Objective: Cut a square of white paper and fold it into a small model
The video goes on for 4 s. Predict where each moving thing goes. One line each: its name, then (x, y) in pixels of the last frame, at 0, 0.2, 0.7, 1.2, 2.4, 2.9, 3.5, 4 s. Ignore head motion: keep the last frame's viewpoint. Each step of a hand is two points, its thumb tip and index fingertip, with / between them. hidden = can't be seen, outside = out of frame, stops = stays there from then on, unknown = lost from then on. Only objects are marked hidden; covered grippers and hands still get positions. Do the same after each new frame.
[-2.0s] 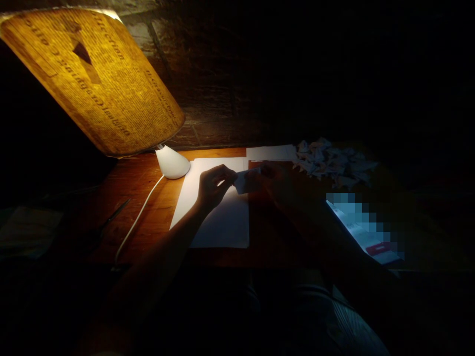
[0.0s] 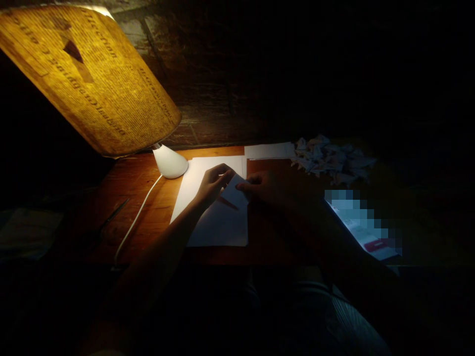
small folded white paper: (235, 192) (235, 196) (235, 197) (235, 191) (235, 196) (235, 190) (235, 185) (227, 176)
left hand: (236, 171)/(233, 180) (245, 179)/(230, 188) (245, 178)/(233, 187) (237, 168)/(221, 184) (243, 181)/(234, 184) (241, 176)/(232, 179) (237, 173)/(225, 180) (221, 163)/(211, 174)
right hand: (235, 187)/(242, 190) (231, 192)/(241, 193) (234, 182)/(244, 188) (236, 176)/(245, 183) (237, 180)/(240, 184) (239, 174)/(245, 180) (243, 169)/(248, 175) (232, 183)/(239, 189)

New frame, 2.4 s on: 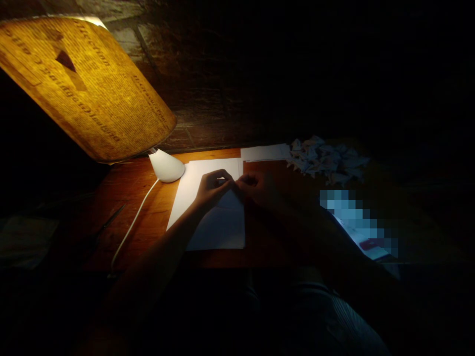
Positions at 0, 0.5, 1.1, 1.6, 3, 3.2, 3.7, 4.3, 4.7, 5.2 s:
small folded white paper: (231, 199) (231, 193) (231, 187) (223, 179) (239, 193) (241, 195) (240, 189) (242, 188) (243, 192) (248, 190)
left hand: (239, 183)/(230, 186) (236, 178)/(228, 182) (232, 176)/(221, 183) (217, 166)/(207, 177) (240, 188)/(225, 193) (241, 188)/(232, 191) (237, 182)/(227, 188) (234, 179)/(225, 186) (238, 179)/(229, 187) (242, 182)/(233, 191)
right hand: (233, 183)/(236, 186) (235, 177)/(240, 183) (238, 171)/(244, 178) (227, 186)/(235, 191) (239, 174)/(245, 179) (240, 176)/(245, 181) (244, 170)/(248, 177) (241, 166)/(250, 175) (238, 170)/(251, 179) (246, 164)/(253, 177)

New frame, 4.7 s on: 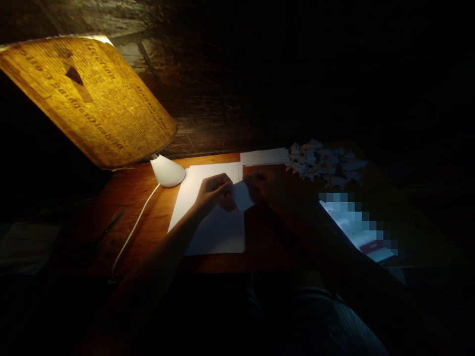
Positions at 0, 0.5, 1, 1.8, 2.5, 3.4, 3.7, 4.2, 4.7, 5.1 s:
small folded white paper: (243, 196) (248, 195) (240, 180) (241, 183) (238, 189) (240, 176) (241, 177) (242, 175) (238, 181) (238, 175)
left hand: (237, 183)/(229, 192) (242, 187)/(233, 196) (224, 171)/(224, 181) (231, 180)/(229, 174) (233, 181)/(225, 181) (228, 176)/(220, 175) (233, 180)/(228, 175) (213, 167)/(224, 170) (233, 194)/(234, 179) (218, 179)/(228, 164)
right hand: (237, 175)/(250, 183) (246, 169)/(253, 181) (246, 178)/(243, 172) (244, 179)/(242, 175) (247, 163)/(238, 185) (244, 173)/(251, 181) (236, 178)/(253, 185) (245, 169)/(252, 177) (234, 187)/(241, 187) (251, 170)/(256, 172)

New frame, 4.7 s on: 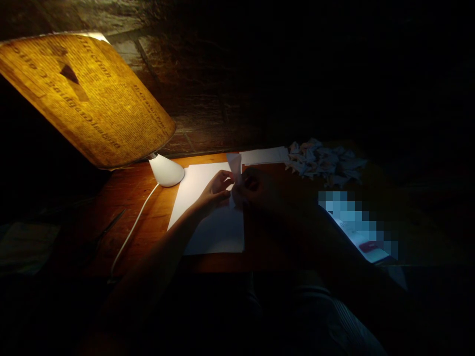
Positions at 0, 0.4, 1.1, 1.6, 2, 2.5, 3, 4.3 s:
left hand: (232, 193)/(233, 179) (217, 178)/(227, 163) (219, 184)/(222, 170) (221, 180)/(223, 171) (222, 179)/(226, 172) (208, 162)/(226, 165) (215, 166)/(227, 175) (229, 179)/(223, 178)
right hand: (233, 187)/(241, 186) (250, 169)/(256, 171) (254, 172)/(256, 167) (253, 171)/(254, 169) (252, 170)/(255, 171) (252, 172)/(253, 170) (248, 177)/(249, 174) (245, 175)/(245, 175)

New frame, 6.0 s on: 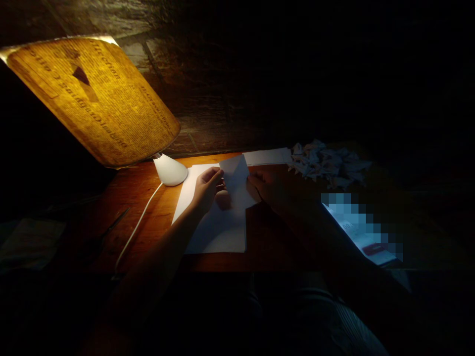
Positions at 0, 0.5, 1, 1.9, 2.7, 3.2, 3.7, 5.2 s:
small folded white paper: (239, 183) (239, 177) (238, 178) (240, 179) (243, 194) (244, 195) (239, 192) (240, 205)
left hand: (226, 171)/(221, 177) (230, 176)/(225, 178) (231, 176)/(223, 175) (230, 180)/(225, 178) (239, 185)/(230, 185) (240, 185)/(234, 183) (232, 177)/(229, 184) (245, 192)/(237, 197)
right hand: (248, 176)/(247, 182) (251, 172)/(249, 180) (251, 180)/(247, 178) (247, 176)/(247, 176) (244, 179)/(248, 178) (244, 180)/(250, 180) (235, 191)/(241, 189) (243, 174)/(247, 182)

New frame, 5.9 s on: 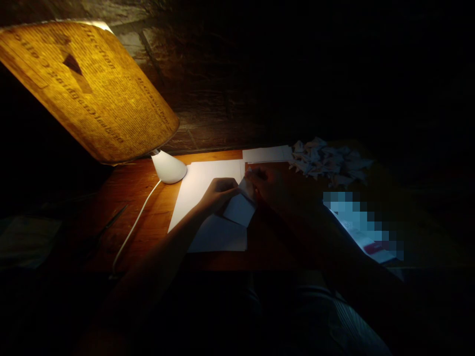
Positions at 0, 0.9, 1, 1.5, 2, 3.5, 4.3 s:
small folded white paper: (241, 203) (240, 205) (240, 205) (238, 194) (240, 190) (234, 198) (235, 198)
left hand: (244, 190)/(234, 195) (244, 193)/(235, 196) (243, 193)/(234, 196) (239, 184)/(230, 190) (237, 183)/(231, 188) (239, 176)/(226, 188) (243, 183)/(235, 186)
right hand: (242, 170)/(249, 179) (245, 168)/(244, 179) (245, 168)/(244, 179) (238, 174)/(245, 188) (237, 173)/(249, 189) (231, 188)/(240, 197) (232, 187)/(243, 197)

